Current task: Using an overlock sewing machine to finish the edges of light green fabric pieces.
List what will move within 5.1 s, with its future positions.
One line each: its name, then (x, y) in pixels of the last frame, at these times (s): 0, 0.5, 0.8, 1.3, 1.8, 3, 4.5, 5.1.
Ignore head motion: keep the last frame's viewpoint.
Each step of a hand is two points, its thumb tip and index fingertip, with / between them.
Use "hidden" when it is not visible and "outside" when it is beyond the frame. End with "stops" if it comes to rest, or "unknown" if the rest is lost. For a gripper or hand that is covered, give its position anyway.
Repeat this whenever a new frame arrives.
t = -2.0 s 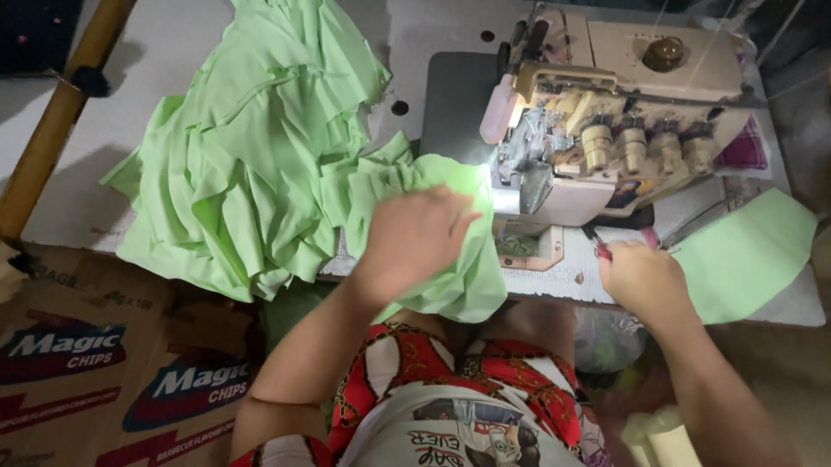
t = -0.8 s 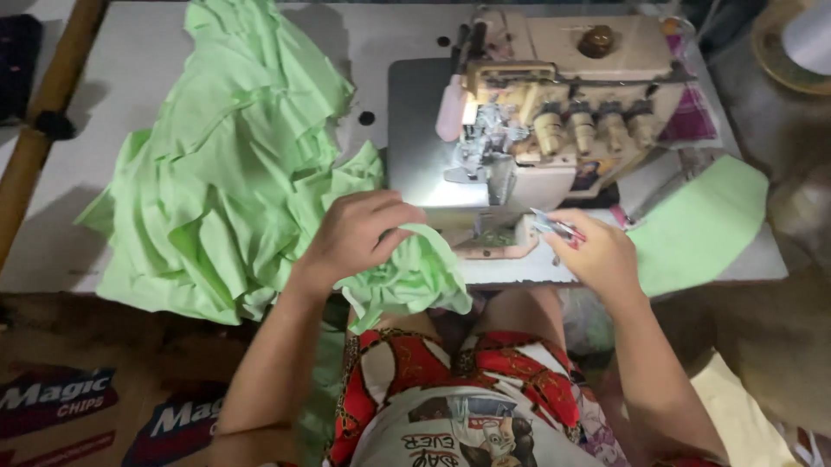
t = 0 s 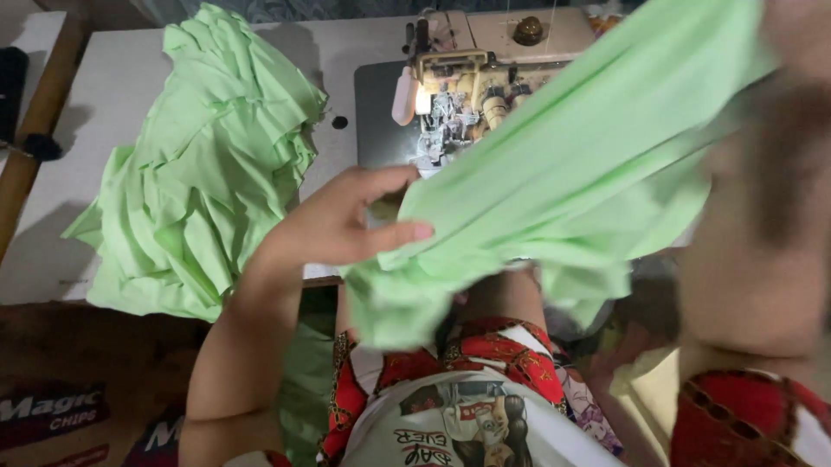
light green fabric garment: (571, 175) (590, 211) (544, 194) (478, 221) (411, 237) (396, 298) (385, 289) (407, 265)
left hand: (436, 233)/(417, 218) (500, 338)/(561, 277) (462, 214)/(463, 224) (485, 221)/(480, 219) (389, 203)/(403, 206) (411, 191)/(403, 192) (407, 182)/(402, 191) (365, 176)/(359, 177)

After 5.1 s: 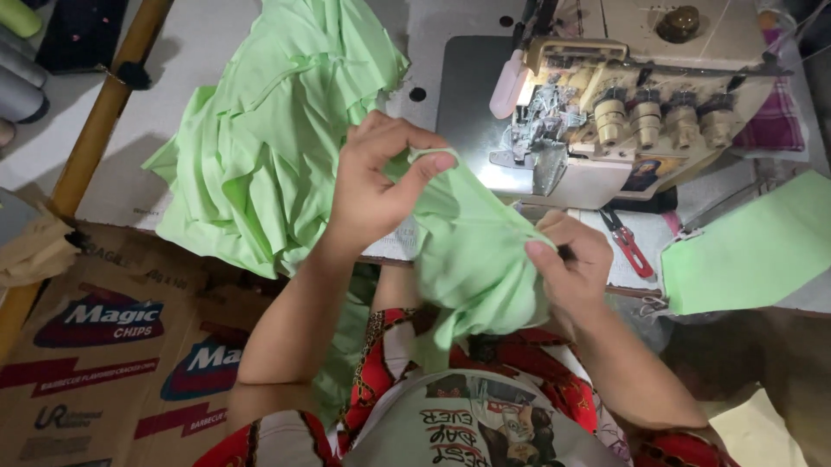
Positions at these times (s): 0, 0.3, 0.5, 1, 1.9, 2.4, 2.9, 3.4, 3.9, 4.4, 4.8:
light green fabric garment: (474, 259) (481, 261) (476, 259) (474, 258) (475, 243) (469, 232) (466, 221) (472, 218) (459, 207) (435, 201) (450, 211)
left hand: (454, 156)/(446, 155) (456, 164)/(452, 166) (469, 160)/(465, 164) (497, 169)/(492, 163) (502, 177)/(510, 149) (499, 164)/(505, 139) (483, 120)/(498, 98) (434, 268)/(433, 258) (388, 220)/(369, 189) (392, 207)/(369, 176) (393, 215)/(376, 182)
right hand: (526, 242)/(528, 255) (541, 233)/(544, 253) (535, 243)/(549, 265) (528, 238)/(536, 238) (531, 246)/(539, 250) (532, 229)/(539, 234) (526, 205)/(535, 201) (540, 254)/(556, 227) (554, 274)/(550, 289) (440, 291)/(452, 261) (531, 329)/(526, 309)

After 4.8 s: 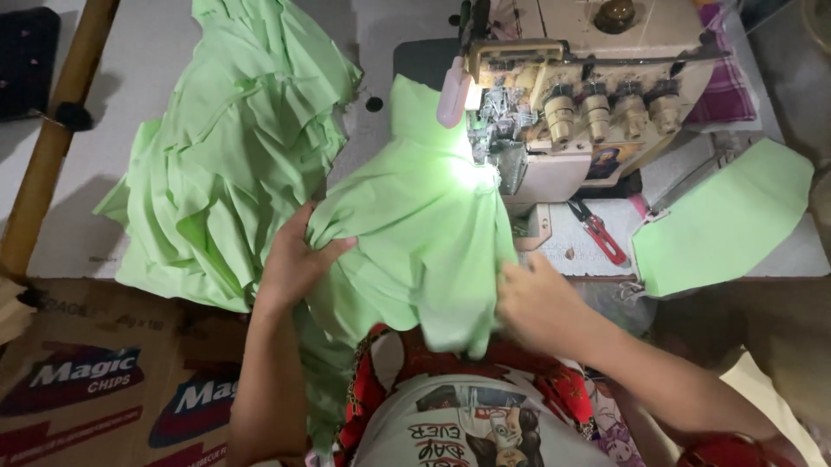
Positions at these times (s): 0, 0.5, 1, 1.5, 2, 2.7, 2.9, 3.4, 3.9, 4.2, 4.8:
light green fabric garment: (415, 227) (406, 224) (402, 231) (396, 226) (391, 231) (406, 233) (410, 219) (402, 200) (400, 197) (408, 204) (409, 210)
left hand: (357, 240)/(336, 208) (364, 244)/(330, 208) (331, 223)/(314, 198) (333, 208)/(308, 181) (428, 194)/(440, 166) (459, 199)/(483, 168) (449, 168)/(448, 144) (436, 109)/(432, 93) (473, 304)/(466, 296) (480, 334)/(486, 340) (485, 343)/(483, 350)
right hand: (512, 335)/(505, 315) (464, 280)/(480, 262) (468, 271)/(457, 266) (461, 273)/(475, 281) (464, 278)/(466, 279) (463, 310)/(473, 320) (471, 287)/(480, 298) (469, 243)/(488, 265) (472, 334)/(472, 323) (502, 340)/(499, 333) (504, 353)/(498, 348)

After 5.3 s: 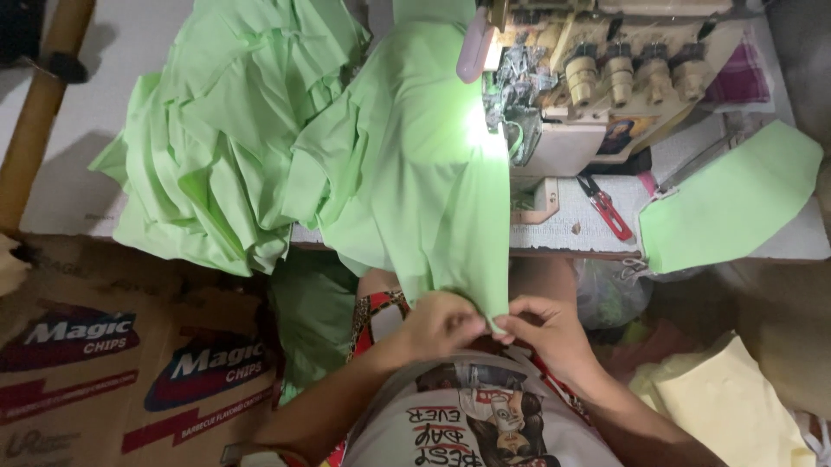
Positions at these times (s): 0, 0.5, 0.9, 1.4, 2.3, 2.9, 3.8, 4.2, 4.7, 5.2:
light green fabric garment: (409, 169) (411, 177) (406, 140) (392, 94) (381, 159) (391, 171) (565, 229) (520, 225) (464, 99) (240, 150)
red thread snips: (605, 209) (605, 209) (605, 209) (605, 209) (574, 200) (473, 118) hidden hidden hidden (603, 207)
left hand: (478, 316)/(484, 328) (438, 284)/(421, 248) (427, 216)/(407, 220) (415, 126)/(388, 153) (463, 137)/(453, 115) (420, 163)/(417, 158) (458, 232)/(415, 214) (209, 245)/(213, 237) outside unknown
right hand: (497, 320)/(495, 320) (493, 310)/(491, 313) (494, 238)/(507, 229) (505, 155)/(532, 186) (586, 202)/(581, 212) (472, 136)/(489, 133) outside unknown

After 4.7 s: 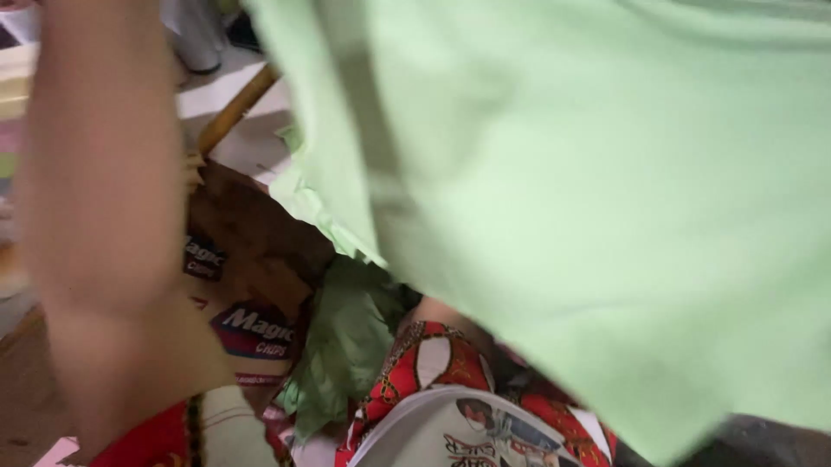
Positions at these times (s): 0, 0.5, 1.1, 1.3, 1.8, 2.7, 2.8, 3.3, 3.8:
light green fabric garment: (571, 195) (404, 166) (435, 216) (431, 224) (434, 221) (568, 298) (572, 299) (538, 274) (511, 300)

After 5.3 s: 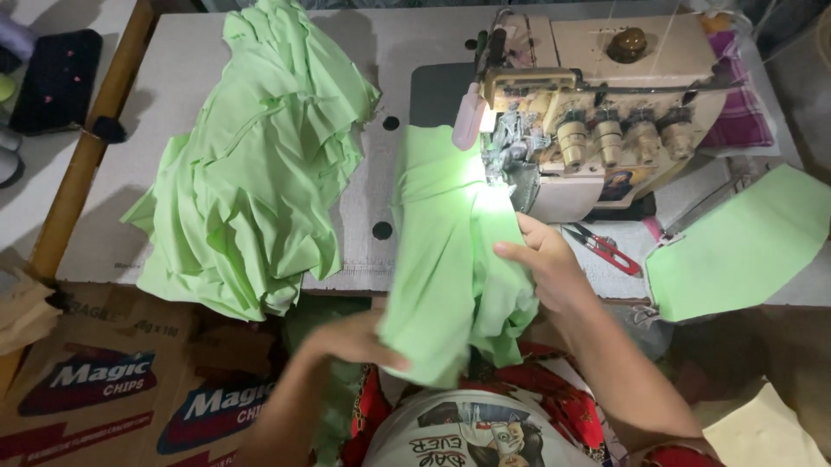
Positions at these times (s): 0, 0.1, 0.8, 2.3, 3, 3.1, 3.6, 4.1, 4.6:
light green fabric garment: (448, 253) (433, 260) (402, 250) (420, 212) stops
left hand: (423, 360)/(427, 331) (380, 351)/(394, 312) (312, 283)/(303, 245) (480, 337)/(495, 326) (507, 357)/(514, 353) (509, 355)/(514, 352) (513, 357)/(509, 347) (501, 353)/(498, 353) (493, 358)/(495, 359)
right hand: (491, 244)/(485, 213) (493, 241)/(489, 198) (484, 322)/(488, 319) (503, 340)/(494, 341) (514, 362)/(511, 344) (517, 364)/(510, 344) (526, 370)/(519, 315) (520, 364)/(508, 352) (503, 370)/(502, 365)

